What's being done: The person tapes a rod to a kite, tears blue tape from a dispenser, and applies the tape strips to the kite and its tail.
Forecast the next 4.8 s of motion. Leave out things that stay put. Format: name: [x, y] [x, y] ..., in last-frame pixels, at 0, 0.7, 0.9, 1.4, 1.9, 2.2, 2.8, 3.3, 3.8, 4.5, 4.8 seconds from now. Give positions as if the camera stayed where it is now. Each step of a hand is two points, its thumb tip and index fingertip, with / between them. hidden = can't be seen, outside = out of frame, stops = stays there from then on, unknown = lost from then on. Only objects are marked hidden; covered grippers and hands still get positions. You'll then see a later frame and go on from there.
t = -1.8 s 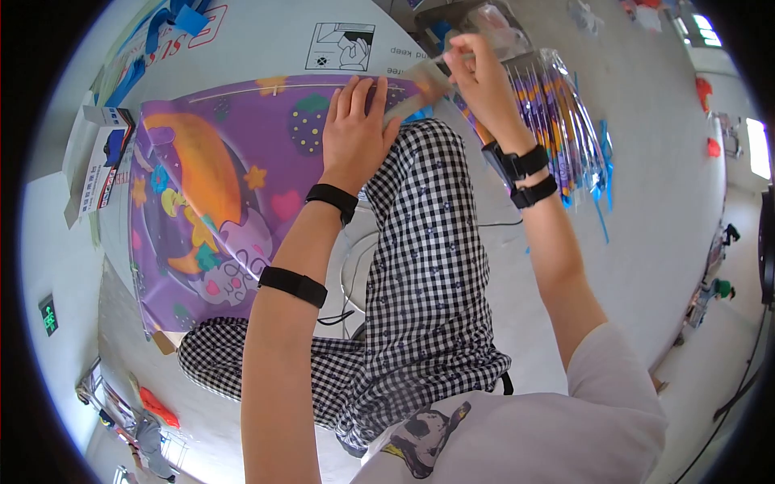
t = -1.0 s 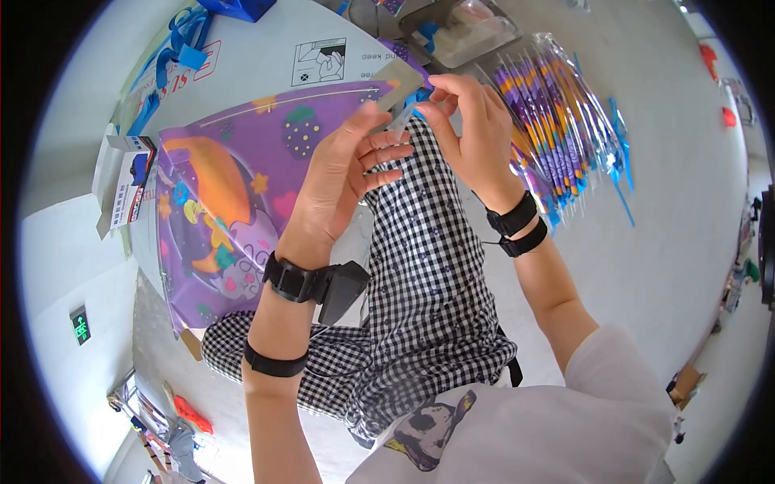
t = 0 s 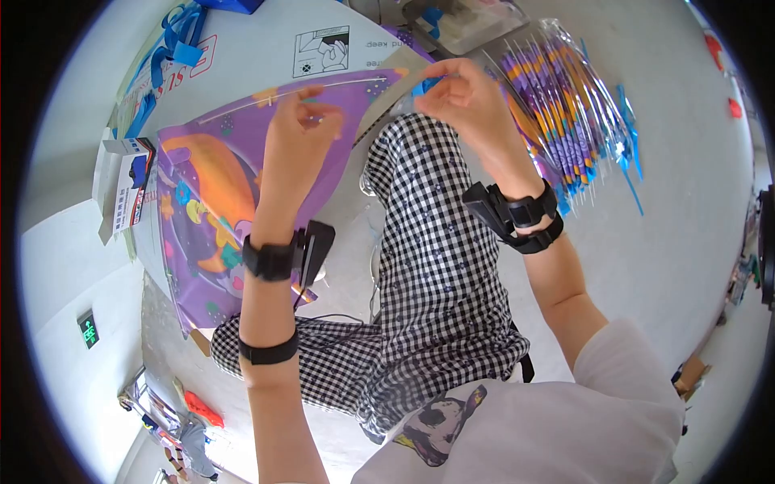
clear tape strip: [385, 97] [368, 80] [369, 81] [371, 80] [373, 79] [371, 79] [377, 80] [369, 80] [372, 75] hidden hidden
left hand: [335, 120]/[325, 90] [355, 104]/[351, 85] [356, 105]/[352, 86] [356, 106]/[352, 86] [358, 107]/[357, 86] [358, 105]/[357, 87] [363, 110]/[372, 79] [364, 110]/[375, 77] [366, 110]/[378, 76] [353, 113]/[329, 77] [277, 250]/[243, 223]
right hand: [416, 102]/[422, 77] [382, 71]/[394, 63] [385, 74]/[398, 63] [391, 70]/[399, 65] [392, 67]/[399, 63] [388, 68]/[396, 62] [397, 64]/[408, 59] [399, 86]/[383, 75] [413, 96]/[391, 72] [397, 109]/[385, 79] [372, 110]/[355, 69]

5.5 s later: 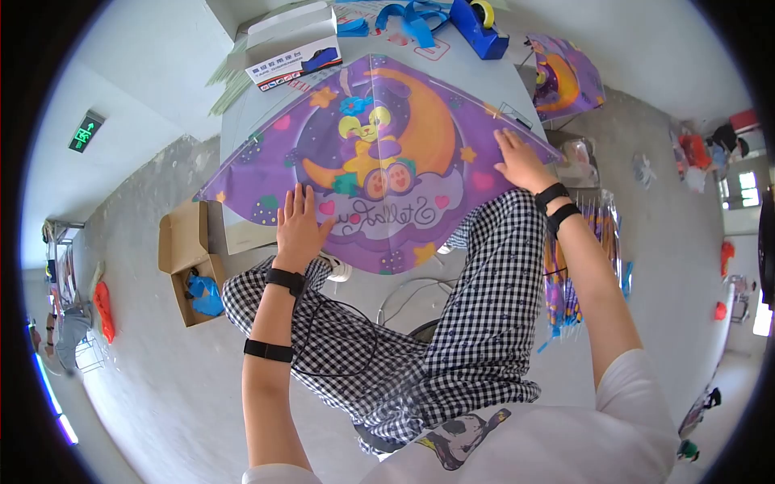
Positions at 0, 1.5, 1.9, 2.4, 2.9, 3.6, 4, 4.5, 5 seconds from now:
purple cartoon kite: [378, 157] [390, 122] [378, 112] [373, 108] [389, 154] stops
blue tail ribbon: [419, 30] [419, 30] [415, 27] outside [504, 254] [426, 299] [497, 272] [462, 263] [403, 286]
left hand: [331, 220]/[307, 187] [380, 172]/[378, 158] [355, 151]/[356, 137] [345, 145]/[348, 126] [465, 297]/[465, 267] [419, 331]/[399, 286] [407, 331]/[410, 304] [354, 302]/[345, 276] [362, 317]/[328, 266]
right hand: [495, 166]/[497, 132] [447, 138]/[453, 116] [415, 29]/[430, 24] outside [522, 290]/[507, 250] [416, 326]/[422, 314] [604, 224]/[591, 215] [614, 214]/[642, 205] [404, 310]/[407, 290]

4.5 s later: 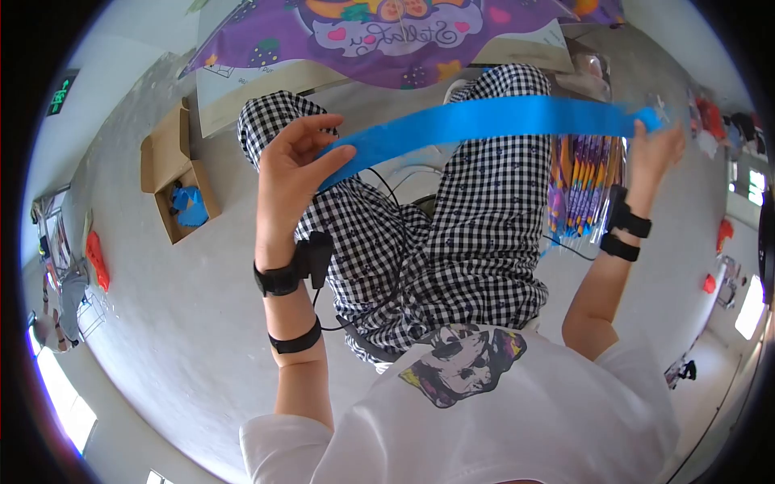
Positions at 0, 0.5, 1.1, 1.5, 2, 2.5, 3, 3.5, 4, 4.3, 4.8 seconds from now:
purple cartoon kite: [375, 22] [375, 22] [375, 22] [375, 22] [375, 22] [375, 22] outside outside outside [395, 9] outside
blue tail ribbon: [484, 117] [419, 111] [430, 111] [440, 112] [435, 116] [457, 134] [629, 172] [509, 115] [499, 112] [511, 108] [562, 106]
left hand: [349, 152]/[338, 122] [360, 148]/[316, 87] [401, 128]/[367, 86] [397, 129]/[363, 74] [384, 130]/[355, 76] [405, 135]/[388, 84] [399, 119]/[405, 91] [419, 52]/[418, 24] [435, 107]/[438, 60] [224, 29]/[198, 26] [205, 66]/[204, 74]
right hand: [649, 111]/[677, 114] [421, 134]/[424, 115] [409, 142]/[415, 89] [427, 116]/[427, 93] [426, 122]/[422, 96] [436, 147]/[430, 129] unknown

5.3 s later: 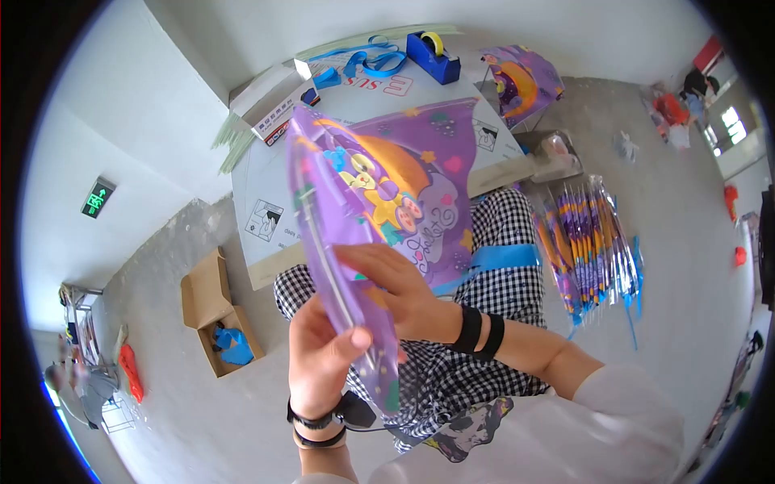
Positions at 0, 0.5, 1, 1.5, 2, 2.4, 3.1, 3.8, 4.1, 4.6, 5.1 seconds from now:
purple cartoon kite: [381, 200] [325, 177] [389, 172] [374, 148] [375, 161] stops
blue tail ribbon: [499, 258] [567, 49] [510, 99] [497, 177] [452, 245] [434, 230] [429, 224] stops
left hand: [358, 325]/[366, 296] [223, 309]/[193, 272] [338, 191]/[323, 154] [393, 185]/[381, 159] [411, 217]/[413, 198] [406, 211]/[409, 192] [408, 222]/[421, 207] [409, 221]/[420, 207] unknown
right hand: [351, 311]/[353, 296] [567, 56]/[536, 42] [509, 98]/[504, 96] [521, 101]/[520, 99] [439, 218]/[433, 222] [435, 214]/[441, 211] [426, 207]/[436, 202] stops

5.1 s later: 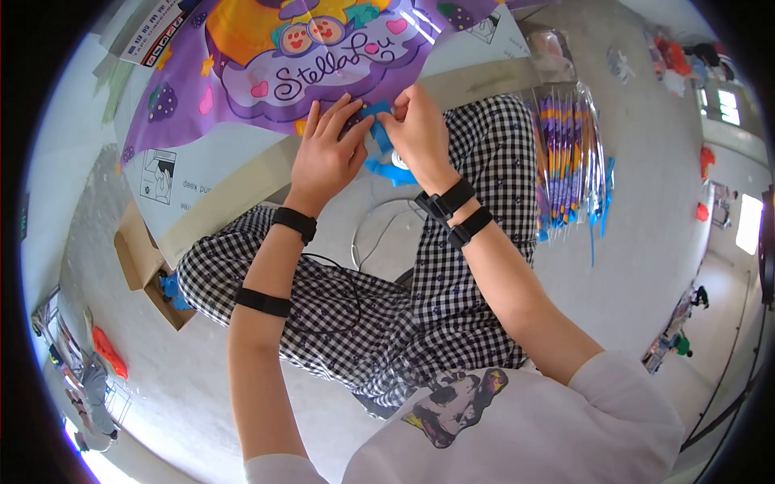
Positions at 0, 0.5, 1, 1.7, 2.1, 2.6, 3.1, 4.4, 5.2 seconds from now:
blue tail ribbon: [380, 137] [384, 123] [382, 117] [379, 116] [381, 117] [381, 116] [382, 120] [375, 124] [376, 122]
clear tape strip: hidden hidden hidden outside outside outside outside [352, 101] [365, 99]
right hand: [382, 116]/[401, 105] outside outside outside outside outside outside [376, 88]/[350, 87] [367, 92]/[331, 61]

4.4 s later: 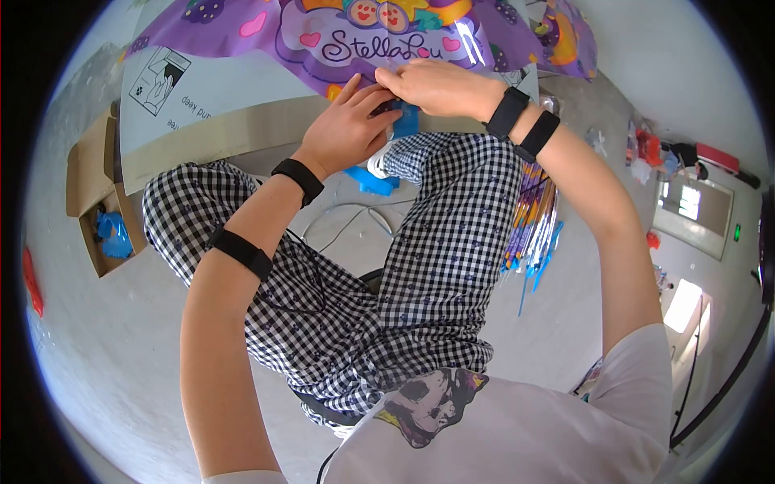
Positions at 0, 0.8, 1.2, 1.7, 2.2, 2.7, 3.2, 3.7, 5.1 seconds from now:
blue tail ribbon: [406, 123] [407, 122] [409, 119] [411, 121] [412, 115] [412, 115] [411, 116] [411, 114] [404, 105]
left hand: [379, 128]/[400, 112] [381, 127]/[401, 113] [380, 127]/[400, 113] [391, 137]/[417, 105] [391, 137]/[404, 102] [389, 136]/[400, 107] [389, 136]/[399, 109] [388, 135]/[398, 110] [386, 133]/[392, 104]
right hand: [416, 93]/[395, 81] [403, 93]/[389, 50] [403, 81]/[423, 50] [484, 22]/[500, 26] outside outside outside outside outside

